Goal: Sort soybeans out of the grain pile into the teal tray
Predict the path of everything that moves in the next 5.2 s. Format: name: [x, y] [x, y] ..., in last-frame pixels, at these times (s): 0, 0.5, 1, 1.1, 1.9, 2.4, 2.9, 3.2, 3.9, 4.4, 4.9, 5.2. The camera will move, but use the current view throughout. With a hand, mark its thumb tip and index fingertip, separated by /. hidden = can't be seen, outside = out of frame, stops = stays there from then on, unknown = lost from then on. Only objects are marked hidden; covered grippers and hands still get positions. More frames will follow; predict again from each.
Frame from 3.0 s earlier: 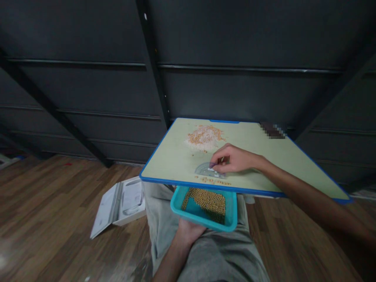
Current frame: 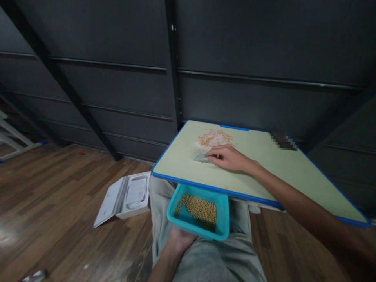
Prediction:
clear plastic protractor: [203, 158] [207, 163] [204, 169] [204, 168] [213, 179] [212, 178] [211, 148] [211, 145] [212, 144] [217, 138] [232, 132] [244, 135]
right hand: [209, 160]/[204, 161] [214, 163]/[212, 166] [212, 168]/[210, 171] [212, 168]/[209, 171] [221, 180]/[222, 181] [218, 177]/[218, 178] [217, 149]/[213, 148] [218, 147]/[213, 146] [218, 144]/[214, 144] [223, 139]/[219, 137] [237, 131]/[234, 131] [249, 133]/[246, 133]

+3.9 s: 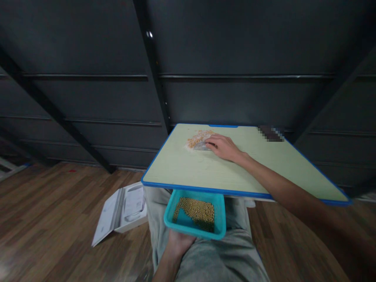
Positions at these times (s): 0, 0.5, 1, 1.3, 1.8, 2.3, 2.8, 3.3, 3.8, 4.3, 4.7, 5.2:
teal plastic tray: [196, 213] [196, 213] [196, 212] [196, 212] [199, 214] [201, 217] [202, 218] [202, 218] [202, 217] [197, 215] [180, 212] [179, 211]
clear plastic protractor: [201, 145] [206, 139] [220, 131] [233, 132] [224, 129] [210, 127] [199, 128] [188, 128] [184, 132] [182, 135] [172, 149] [174, 159]
left hand: [184, 209]/[191, 204] [185, 209]/[190, 207] [185, 209]/[191, 208] [186, 209]/[192, 207] [189, 211]/[193, 207] [189, 211]/[195, 205] [188, 212]/[194, 207] [186, 212]/[195, 206] [186, 211]/[195, 206] [183, 208]/[191, 203] [164, 210]/[173, 204] [164, 208]/[173, 197]
right hand: [207, 145]/[204, 145] [212, 139]/[208, 138] [225, 130]/[223, 130] [237, 130]/[235, 130] [227, 127]/[225, 127] [213, 126]/[212, 126] [201, 125]/[200, 125] [191, 127]/[189, 128] [187, 130]/[185, 131] [186, 133]/[184, 135] [178, 147]/[174, 149] [181, 155]/[176, 157]

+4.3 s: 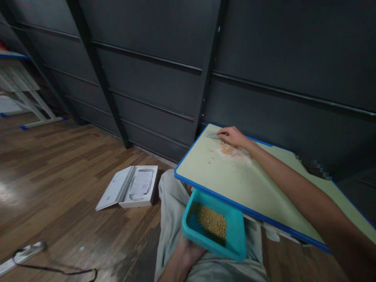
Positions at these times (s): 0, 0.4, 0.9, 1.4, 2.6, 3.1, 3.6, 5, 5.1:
teal plastic tray: [214, 224] [197, 214] [197, 213] [201, 214] hidden [187, 209] hidden [179, 203] [176, 201]
clear plastic protractor: [214, 136] [205, 147] [209, 159] [223, 171] [201, 175] [233, 127] [242, 134] [206, 137] [202, 138]
left hand: [200, 211]/[209, 209] [181, 205]/[191, 202] [182, 204]/[193, 196] [187, 203]/[199, 198] unknown
right hand: [219, 135]/[215, 136] [212, 148]/[206, 148] [218, 158]/[211, 158] [234, 173]/[227, 171] [210, 180]/[203, 178] [241, 130]/[236, 129] [245, 133]/[244, 133] [211, 135]/[207, 135] [208, 136]/[204, 137]

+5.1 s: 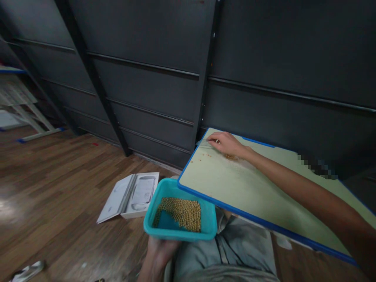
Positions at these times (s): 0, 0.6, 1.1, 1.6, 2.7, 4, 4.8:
teal plastic tray: [181, 211] [183, 210] [187, 211] [202, 222] stops
clear plastic protractor: [204, 144] [191, 177] [198, 173] [235, 149] [234, 154] [228, 156] [226, 157]
left hand: [166, 211]/[172, 202] [169, 207]/[179, 197] [171, 209]/[183, 200] [187, 216]/[196, 206] [189, 216]/[193, 204] [192, 214]/[198, 203] [190, 213]/[198, 207]
right hand: [210, 142]/[205, 143] [199, 181]/[195, 179] [209, 174]/[204, 173] [243, 148]/[239, 147] [238, 154]/[234, 156] [233, 155]/[227, 154] [231, 157]/[225, 155]

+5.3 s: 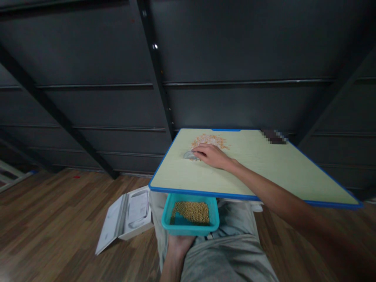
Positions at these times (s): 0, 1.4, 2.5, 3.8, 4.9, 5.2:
teal plastic tray: [190, 215] [191, 214] [202, 215] [199, 215] stops
clear plastic protractor: [190, 155] [185, 165] [193, 157] [194, 184] [194, 152] [198, 148]
left hand: [178, 212]/[184, 203] [179, 212]/[185, 203] [189, 214]/[195, 207] [190, 209]/[196, 204] [187, 209]/[194, 204] [188, 212]/[193, 208]
right hand: [195, 154]/[190, 154] [190, 163]/[185, 164] [201, 158]/[199, 159] [201, 181]/[200, 184] [198, 153]/[198, 155] [202, 148]/[203, 151]

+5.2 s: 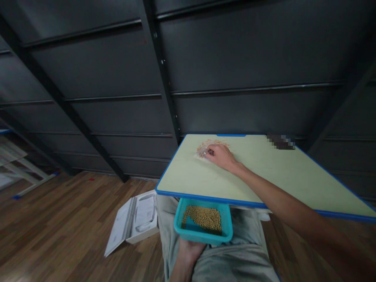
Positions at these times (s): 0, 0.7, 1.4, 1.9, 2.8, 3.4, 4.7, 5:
clear plastic protractor: [203, 153] [203, 154] [200, 156] [197, 156] [194, 159] [192, 163] [192, 175] [195, 162]
right hand: [207, 153]/[208, 156] [206, 152]/[203, 153] [203, 154]/[200, 154] [200, 155]/[198, 156] [199, 158]/[196, 158] [197, 162]/[194, 163] [196, 174]/[199, 177] [201, 162]/[203, 165]

